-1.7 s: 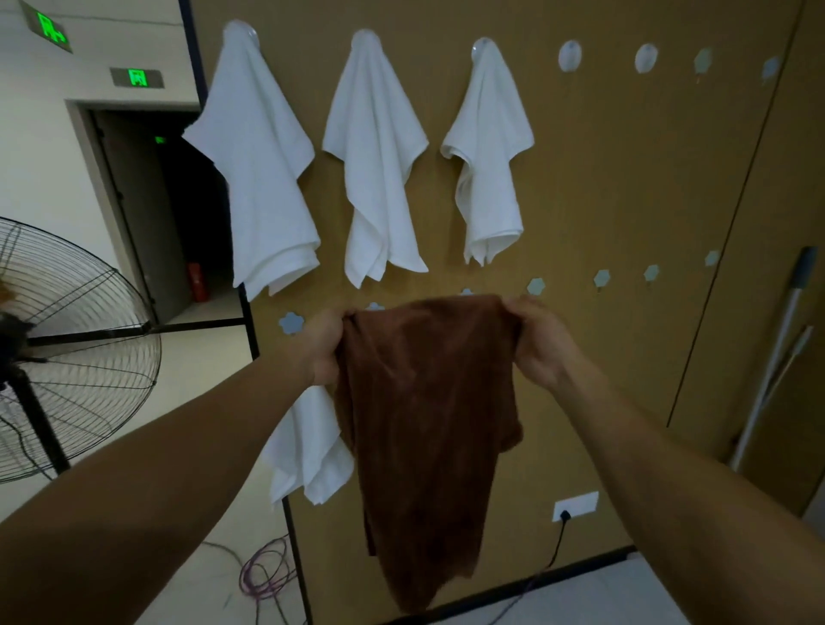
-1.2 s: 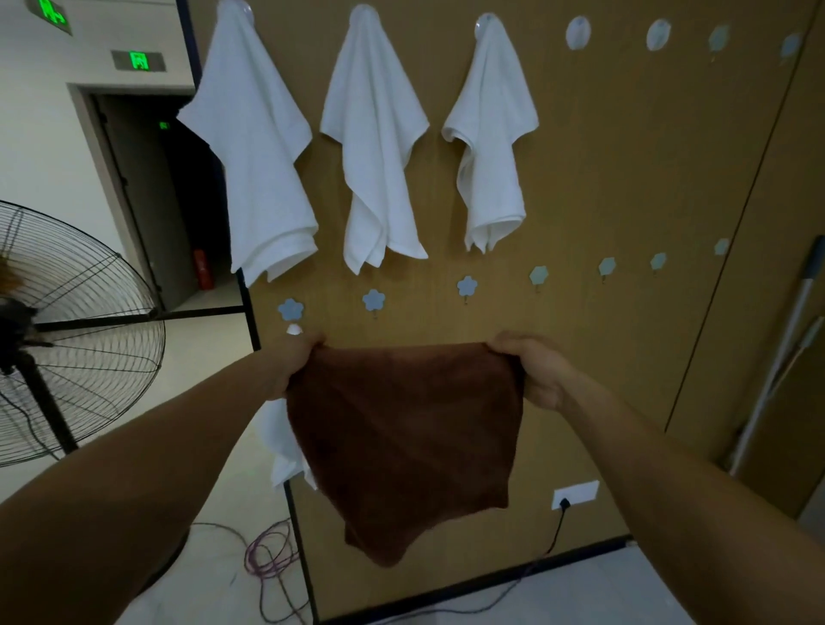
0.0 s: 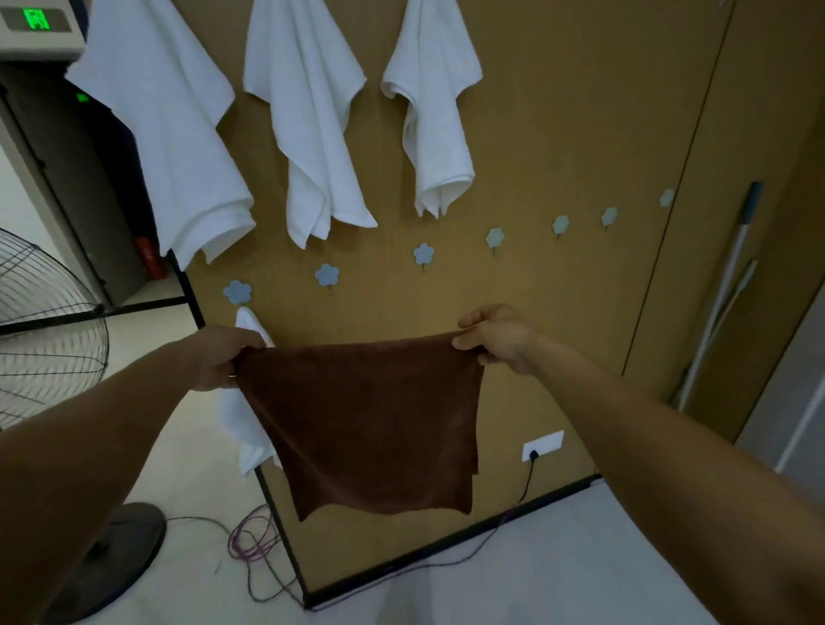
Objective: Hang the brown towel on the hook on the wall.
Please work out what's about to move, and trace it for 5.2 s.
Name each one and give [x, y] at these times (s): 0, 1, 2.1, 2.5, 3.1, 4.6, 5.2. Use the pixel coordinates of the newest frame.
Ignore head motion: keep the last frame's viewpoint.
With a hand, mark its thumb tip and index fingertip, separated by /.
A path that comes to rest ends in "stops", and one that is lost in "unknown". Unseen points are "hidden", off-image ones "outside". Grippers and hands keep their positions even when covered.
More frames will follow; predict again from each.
brown towel: [376, 423] [368, 438] [336, 390] [360, 355] [335, 333] [346, 349] [347, 356]
left hand: [265, 349]/[263, 350] [279, 365]/[265, 381] [257, 318]/[282, 309] [340, 309]/[332, 319] [316, 282]/[311, 300] [325, 359]/[327, 358] [325, 362]/[330, 360]
right hand: [453, 344]/[458, 330] [414, 339]/[438, 350] [384, 302]/[374, 304] [363, 302]/[372, 310] [342, 276]/[351, 285] [350, 324]/[347, 309] [357, 332]/[352, 324]

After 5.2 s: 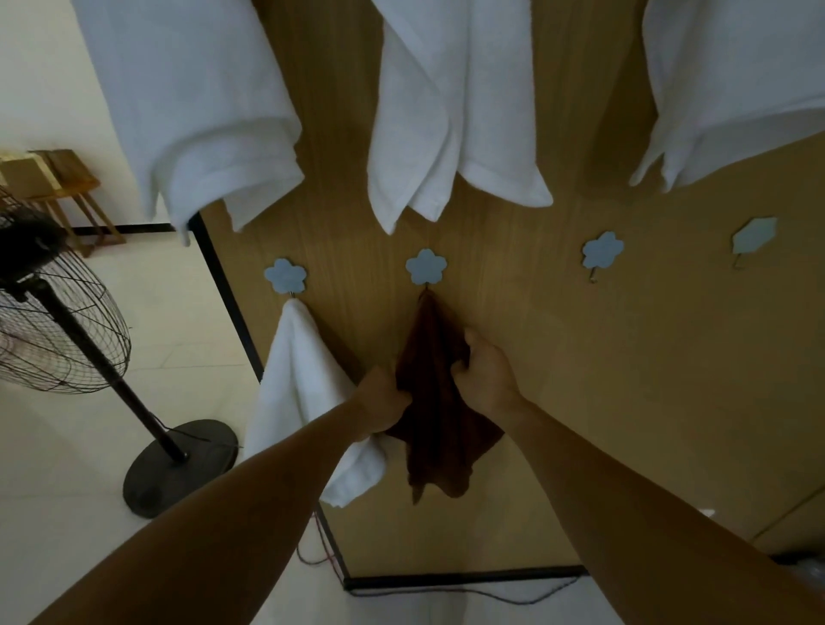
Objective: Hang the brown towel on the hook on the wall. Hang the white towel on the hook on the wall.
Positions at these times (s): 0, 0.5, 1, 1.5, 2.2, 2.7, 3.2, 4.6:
brown towel: [436, 399] [435, 399] [417, 368] stops
left hand: [401, 393]/[408, 392] [433, 357]/[406, 322] [511, 382]/[515, 340] outside unknown
right hand: [457, 357]/[450, 340] [440, 367]/[444, 335] [554, 413]/[567, 364] outside unknown

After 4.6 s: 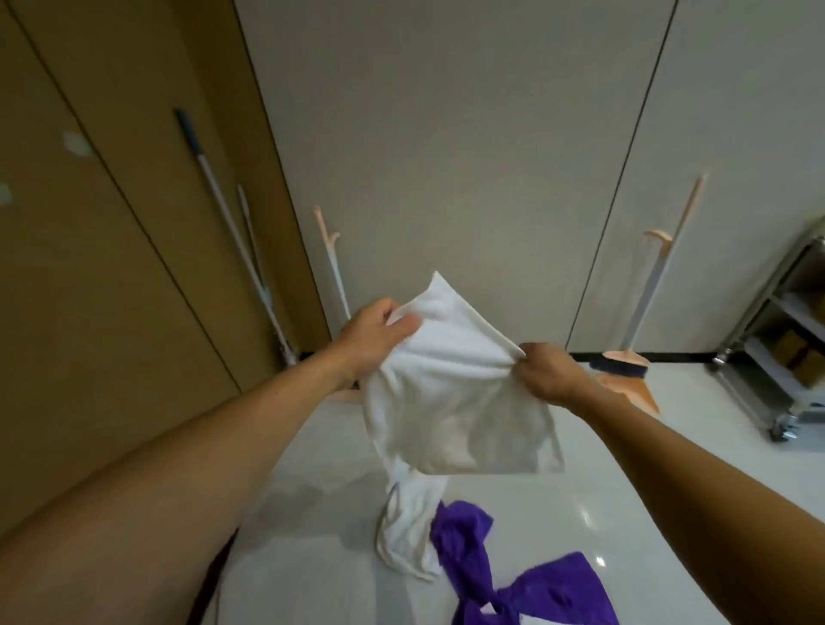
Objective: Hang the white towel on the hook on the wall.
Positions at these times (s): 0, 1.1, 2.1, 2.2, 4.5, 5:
white towel: [454, 393] outside outside outside hidden outside
left hand: [423, 318]/[412, 326] outside outside outside unknown
right hand: [521, 367]/[520, 373] outside outside outside unknown

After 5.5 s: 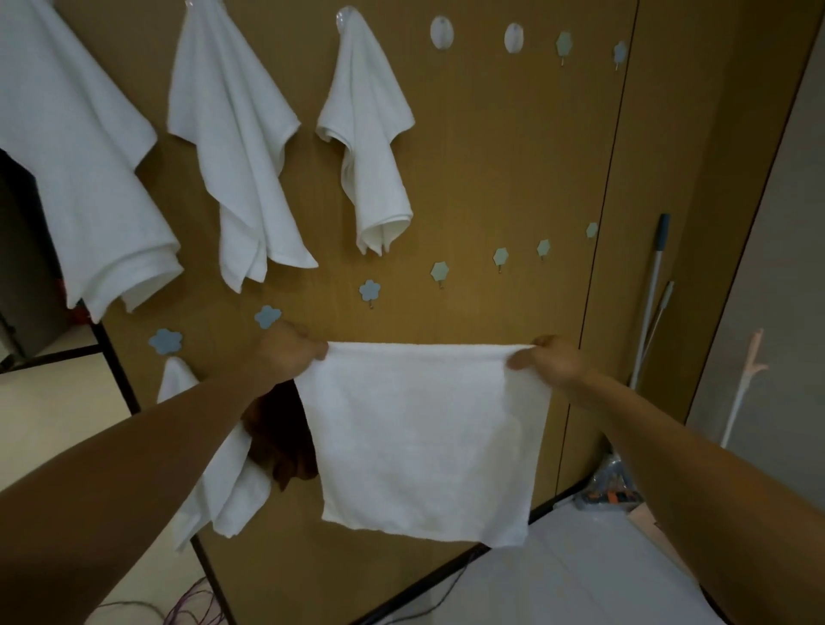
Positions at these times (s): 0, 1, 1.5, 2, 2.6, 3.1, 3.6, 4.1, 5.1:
white towel: [425, 438] [464, 388] [464, 295] [492, 209] [449, 142] [442, 145] [456, 148] [456, 149] [452, 165]
left hand: [325, 346]/[317, 351] [437, 279]/[416, 306] [447, 191]/[440, 207] [469, 95]/[464, 110] outside/[420, 1] [432, 45]/[421, 50] [449, 50]/[438, 64] [452, 69]/[457, 68] [439, 91]/[430, 84]
right hand: [507, 360]/[523, 351] [488, 289]/[496, 292] [470, 203]/[474, 204] [499, 108]/[507, 112] outside/[469, 5] [456, 39]/[461, 45] [462, 40]/[456, 48] [455, 67]/[453, 85] [460, 97]/[454, 89]

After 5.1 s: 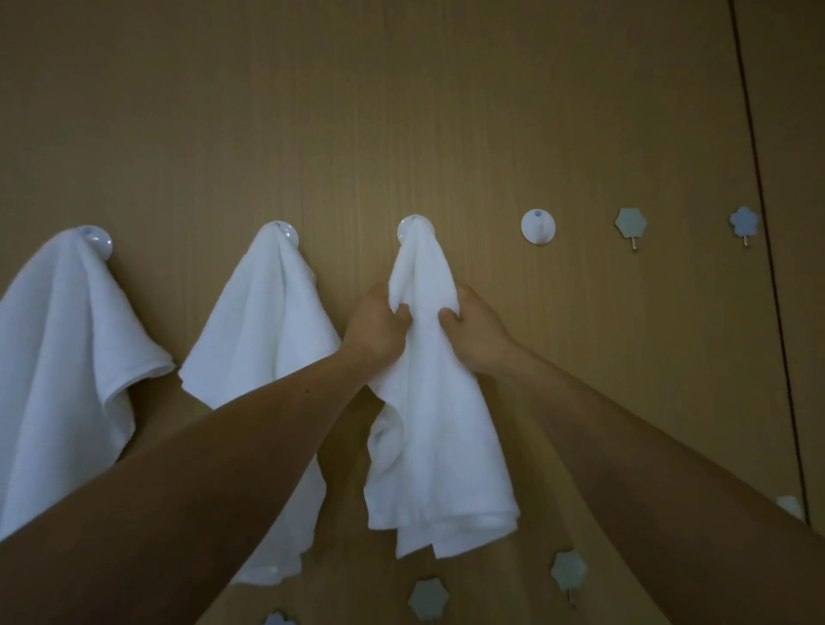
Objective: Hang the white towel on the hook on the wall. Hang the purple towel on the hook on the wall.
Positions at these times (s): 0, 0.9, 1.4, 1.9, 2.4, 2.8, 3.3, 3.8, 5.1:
white towel: [436, 406] [408, 408] stops
left hand: [404, 301]/[399, 292] outside unknown
right hand: [442, 306]/[442, 294] outside unknown

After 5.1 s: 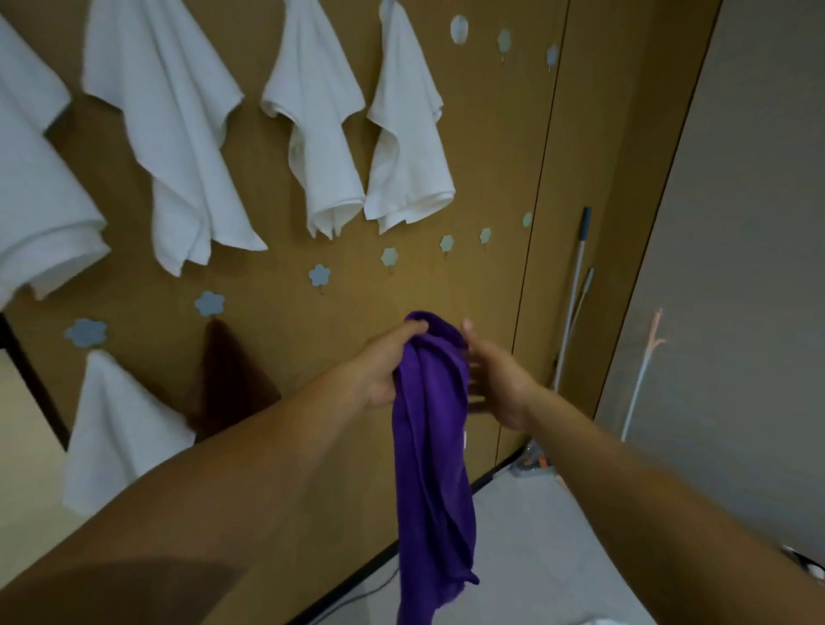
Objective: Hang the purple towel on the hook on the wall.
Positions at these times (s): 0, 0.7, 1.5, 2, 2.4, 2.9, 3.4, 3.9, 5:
purple towel: [433, 457] [391, 454] [357, 432] [367, 417] [365, 424] [365, 429] [362, 400] [367, 428] [329, 338]
left hand: [434, 333]/[444, 345] [314, 379]/[326, 379] [256, 343]/[246, 352] [250, 341]/[245, 342] [277, 368]/[268, 359] [259, 375]/[253, 376] [260, 331]/[260, 342] [335, 328]/[325, 338] [302, 285]/[297, 295]
right hand: [455, 326]/[436, 361] [460, 335]/[458, 346] [456, 338]/[463, 347] [456, 331]/[456, 325] [454, 337]/[448, 337] [425, 349]/[441, 348] [438, 324]/[445, 321] [375, 344]/[379, 342] [334, 279]/[341, 289]

